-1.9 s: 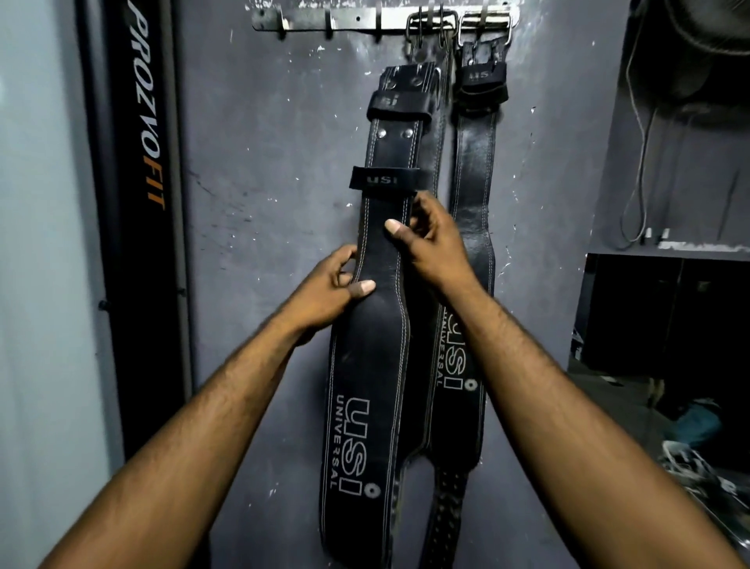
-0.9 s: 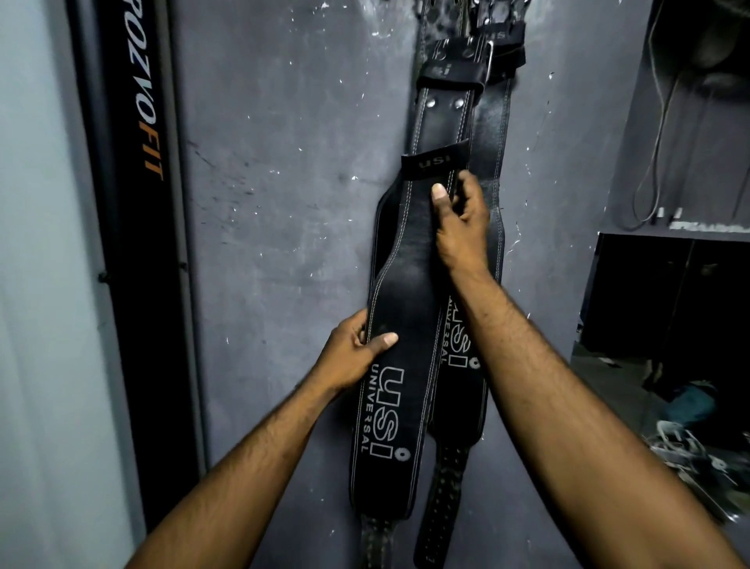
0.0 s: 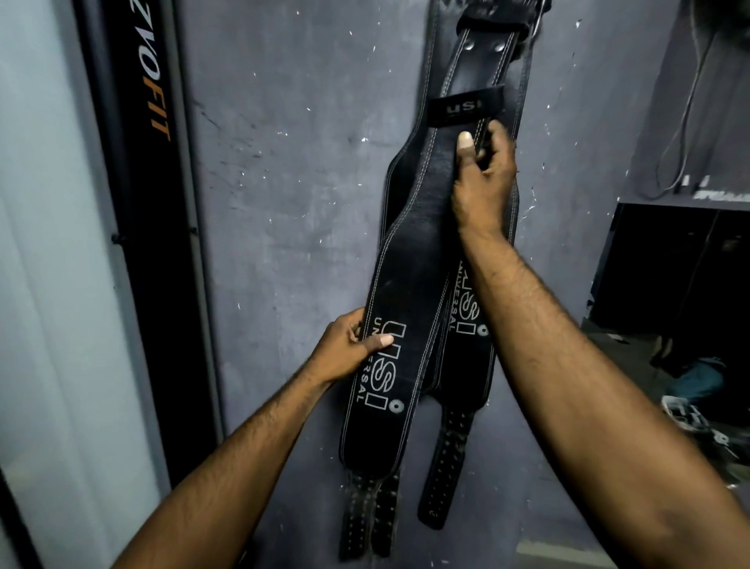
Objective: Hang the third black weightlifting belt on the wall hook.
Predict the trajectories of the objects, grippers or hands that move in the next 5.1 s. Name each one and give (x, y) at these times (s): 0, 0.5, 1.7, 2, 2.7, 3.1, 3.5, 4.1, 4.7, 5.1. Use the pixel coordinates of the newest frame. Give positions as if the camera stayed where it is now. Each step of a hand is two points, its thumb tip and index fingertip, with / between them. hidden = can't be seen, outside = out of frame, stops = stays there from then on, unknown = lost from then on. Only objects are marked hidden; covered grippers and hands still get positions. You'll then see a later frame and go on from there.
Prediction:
black leather USI weightlifting belt: (407, 287) (405, 315) (354, 400) (356, 352) (388, 231) (370, 251) (370, 246) (362, 246) (370, 244) (374, 245)
left hand: (389, 338)/(388, 317) (388, 267)/(385, 258) (373, 162)/(355, 135) (370, 124)/(344, 66) outside (385, 33)/(366, 7) (373, 174)/(370, 173) (357, 204)/(353, 195) (364, 237)/(359, 228) (365, 271)/(363, 256)
right hand: (459, 142)/(479, 132) (439, 167)/(456, 157) (385, 194)/(408, 125) (386, 145)/(410, 62) outside (392, 50)/outside (375, 182)/(400, 152) (360, 221)/(378, 201) (368, 258)/(388, 224) (369, 279)/(381, 257)

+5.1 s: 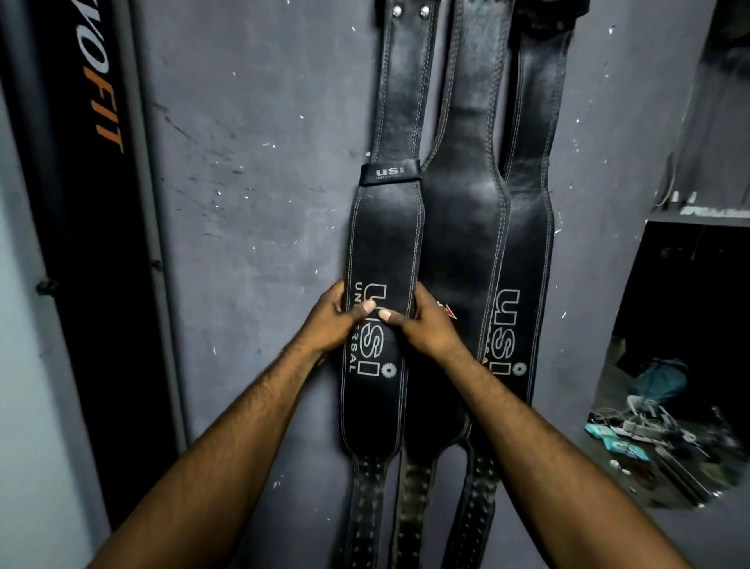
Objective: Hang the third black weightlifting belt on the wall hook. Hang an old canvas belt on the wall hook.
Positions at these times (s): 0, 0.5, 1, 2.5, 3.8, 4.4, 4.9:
black leather USI weightlifting belt: (383, 276) (405, 295) (402, 354) hidden hidden hidden hidden
left hand: (374, 307)/(370, 289) (377, 345)/(365, 317) (362, 367)/(361, 355) (343, 497)/(332, 525) unknown
right hand: (380, 317)/(391, 289) (380, 338)/(395, 317) (370, 372)/(390, 342) (394, 518)/(401, 503) unknown

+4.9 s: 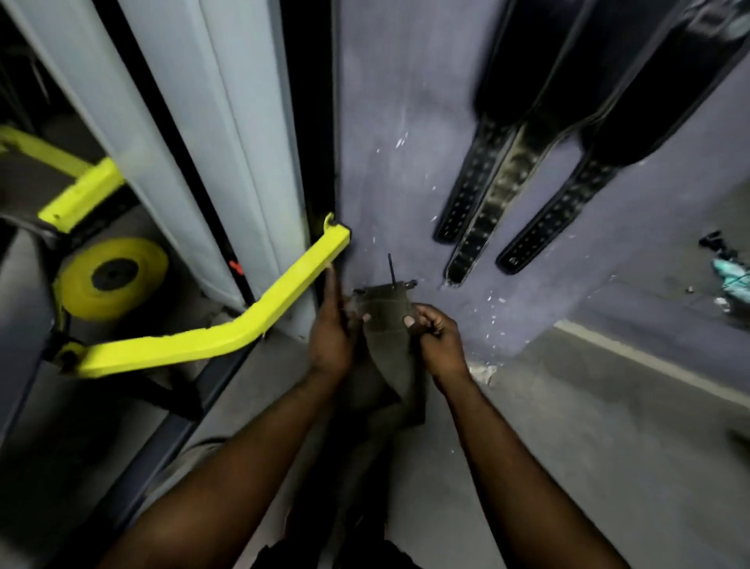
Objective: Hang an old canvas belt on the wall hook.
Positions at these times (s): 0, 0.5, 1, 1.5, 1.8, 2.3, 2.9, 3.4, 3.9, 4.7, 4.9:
olive green canvas belt: (393, 370) (473, 292) (487, 223) (552, 70) (571, 37) (600, 15) outside outside outside (566, 35) (544, 40)
left hand: (365, 313)/(333, 273) (486, 133)/(479, 181) (561, 46)/(558, 51) outside outside outside outside outside outside unknown
right hand: (407, 325)/(401, 315) (512, 218)/(508, 204) (622, 49)/(633, 18) outside outside outside outside outside/(597, 43) (579, 50)/(558, 83) outside unknown

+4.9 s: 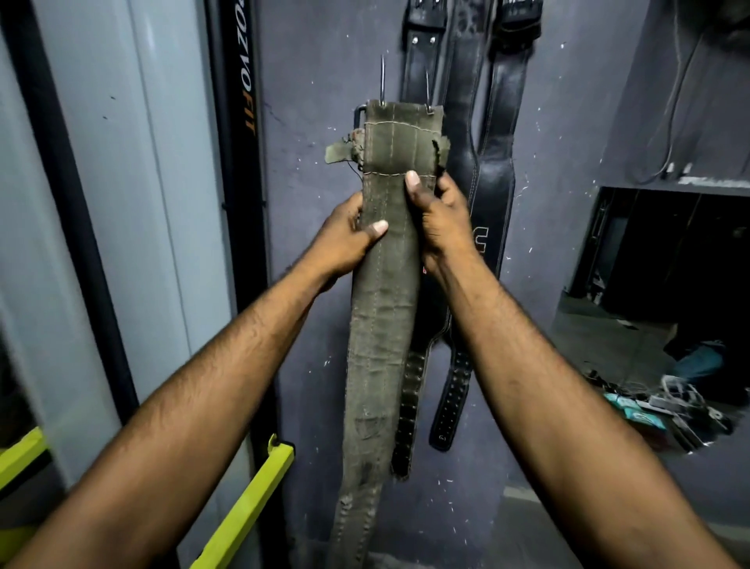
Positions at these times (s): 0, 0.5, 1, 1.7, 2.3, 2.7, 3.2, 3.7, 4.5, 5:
olive green canvas belt: (381, 328) (380, 324) (388, 334) (392, 338) (395, 359) (382, 379) (369, 346) (368, 252) (365, 157) (362, 195)
left hand: (386, 227)/(389, 203) (379, 264)/(377, 242) (384, 321)/(384, 301) (381, 389)/(384, 378) (378, 271)/(391, 271) (371, 214)/(371, 218) (364, 199)/(346, 173) (368, 95)/(345, 70) outside (374, 110)/(359, 74)
right hand: (404, 182)/(406, 173) (405, 167)/(409, 157) (410, 175)/(413, 163) (412, 191)/(416, 179) (417, 217)/(424, 202) (398, 237)/(407, 225) (385, 214)/(410, 171) (384, 114)/(410, 74) outside (384, 103)/(389, 55)

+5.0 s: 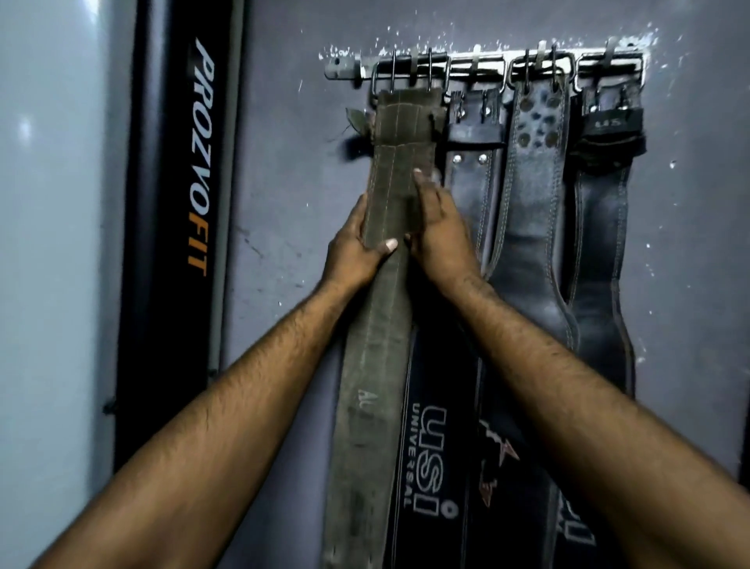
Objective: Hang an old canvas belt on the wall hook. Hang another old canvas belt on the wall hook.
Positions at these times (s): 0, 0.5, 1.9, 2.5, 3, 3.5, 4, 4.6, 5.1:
left hand: (397, 244)/(375, 197) outside unknown
right hand: (413, 234)/(421, 173) outside/(379, 527) unknown

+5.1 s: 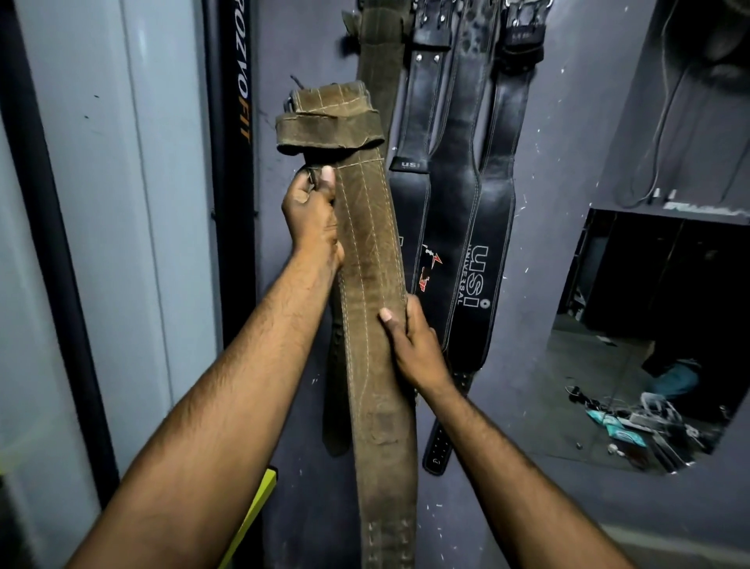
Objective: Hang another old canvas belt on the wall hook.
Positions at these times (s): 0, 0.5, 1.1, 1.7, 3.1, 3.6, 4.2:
tan brown canvas belt: (375, 328) (362, 308) (359, 327) (365, 329) (373, 341) (374, 339) (373, 347)
left hand: (335, 179)/(335, 179) (311, 168)/(315, 171) (337, 179)/(338, 172) (365, 241)/(357, 229) (375, 361)/(368, 342) (366, 397)/(363, 377) (368, 352)/(369, 343)
right hand: (385, 313)/(387, 310) (383, 345)/(387, 355) (365, 210)/(365, 206) (391, 186)/(397, 177) (400, 202)/(408, 193) (399, 202)/(408, 196) (389, 219)/(398, 209)

